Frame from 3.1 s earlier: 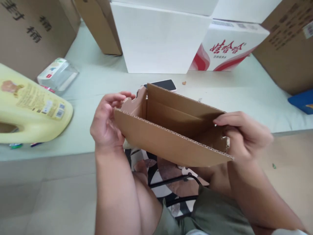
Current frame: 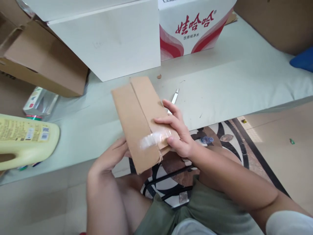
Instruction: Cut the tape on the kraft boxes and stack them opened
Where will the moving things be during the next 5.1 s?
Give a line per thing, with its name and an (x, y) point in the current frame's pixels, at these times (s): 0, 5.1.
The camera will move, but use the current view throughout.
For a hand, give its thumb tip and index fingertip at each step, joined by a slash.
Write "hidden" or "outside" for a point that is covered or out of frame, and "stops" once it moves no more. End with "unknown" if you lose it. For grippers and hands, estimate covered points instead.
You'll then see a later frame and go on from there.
kraft cardboard box: (141, 123) (122, 130)
right hand: (164, 142)/(151, 121) (159, 141)/(160, 110)

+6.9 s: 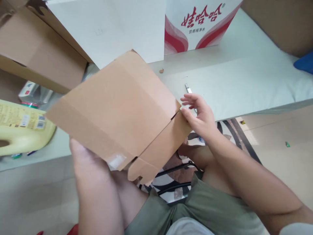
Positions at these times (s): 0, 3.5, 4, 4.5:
kraft cardboard box: (122, 114) (240, 20) stops
kraft cardboard box: (42, 52) (42, 52) (42, 52) (50, 64)
left hand: (84, 119)/(97, 116) (105, 104)/(121, 108) (62, 112)/(80, 114) (43, 115)/(55, 117)

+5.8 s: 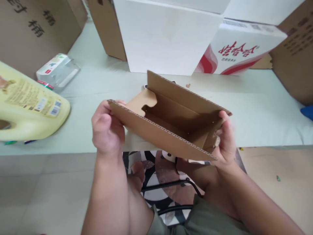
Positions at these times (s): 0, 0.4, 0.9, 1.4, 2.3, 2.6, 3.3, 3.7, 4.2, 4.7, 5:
kraft cardboard box: (169, 121) (151, 126) (155, 127) (161, 128) (163, 103) (197, 114) (199, 116) (195, 110) (202, 115) (209, 119) (209, 120)
white utility knife: (216, 120) (216, 120) (216, 120) (216, 120) (216, 120) (216, 118) (216, 116) (217, 114) (258, 123) (269, 147) (260, 145)
left hand: (104, 110)/(118, 117) (92, 113)/(113, 128) (132, 107)/(122, 118) (136, 109)/(140, 102) (137, 106)/(145, 111) unknown
right hand: (204, 139)/(215, 121) (206, 147)/(199, 133) (206, 139)/(207, 125) (209, 141)/(202, 138) (204, 160)/(210, 124) (222, 166)/(222, 143) (229, 144)/(225, 133) (219, 124)/(218, 116) (254, 126)/(249, 112) (258, 142)/(251, 134) (251, 139)/(241, 136)

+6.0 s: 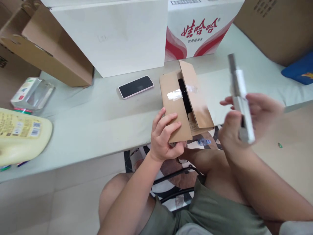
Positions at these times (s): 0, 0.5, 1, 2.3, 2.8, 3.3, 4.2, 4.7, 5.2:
kraft cardboard box: (185, 103) (165, 94) (164, 94) (163, 113) (152, 115) (146, 108) (309, 64) (223, 25) (223, 25)
white utility knife: (241, 101) (201, 98) (193, 99) stops
left hand: (181, 140)/(181, 126) (137, 121)/(126, 107) (134, 113)/(133, 110) unknown
right hand: (218, 115)/(216, 98) (192, 112)/(196, 102) (183, 118)/(185, 98) (217, 104)/(217, 111) (201, 103)/(203, 109) (194, 105)/(195, 105) (306, 100)/outside (239, 68)/(242, 69) (198, 73)/(196, 72)

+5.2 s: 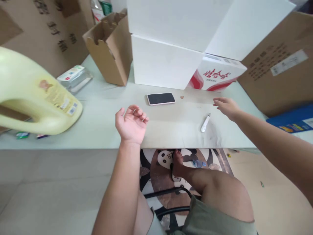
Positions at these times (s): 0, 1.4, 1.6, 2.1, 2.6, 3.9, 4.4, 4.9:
kraft cardboard box: (110, 51) (179, 131) (182, 129) (185, 128) (183, 131) (186, 114) (185, 125) (195, 127)
left hand: (122, 105)/(134, 110) (123, 117)/(141, 117) (146, 122)/(155, 119) (170, 123)/(171, 111) (172, 126)/(174, 115) (163, 119)/(161, 111) (170, 116)/(176, 122) (183, 124)/(182, 124)

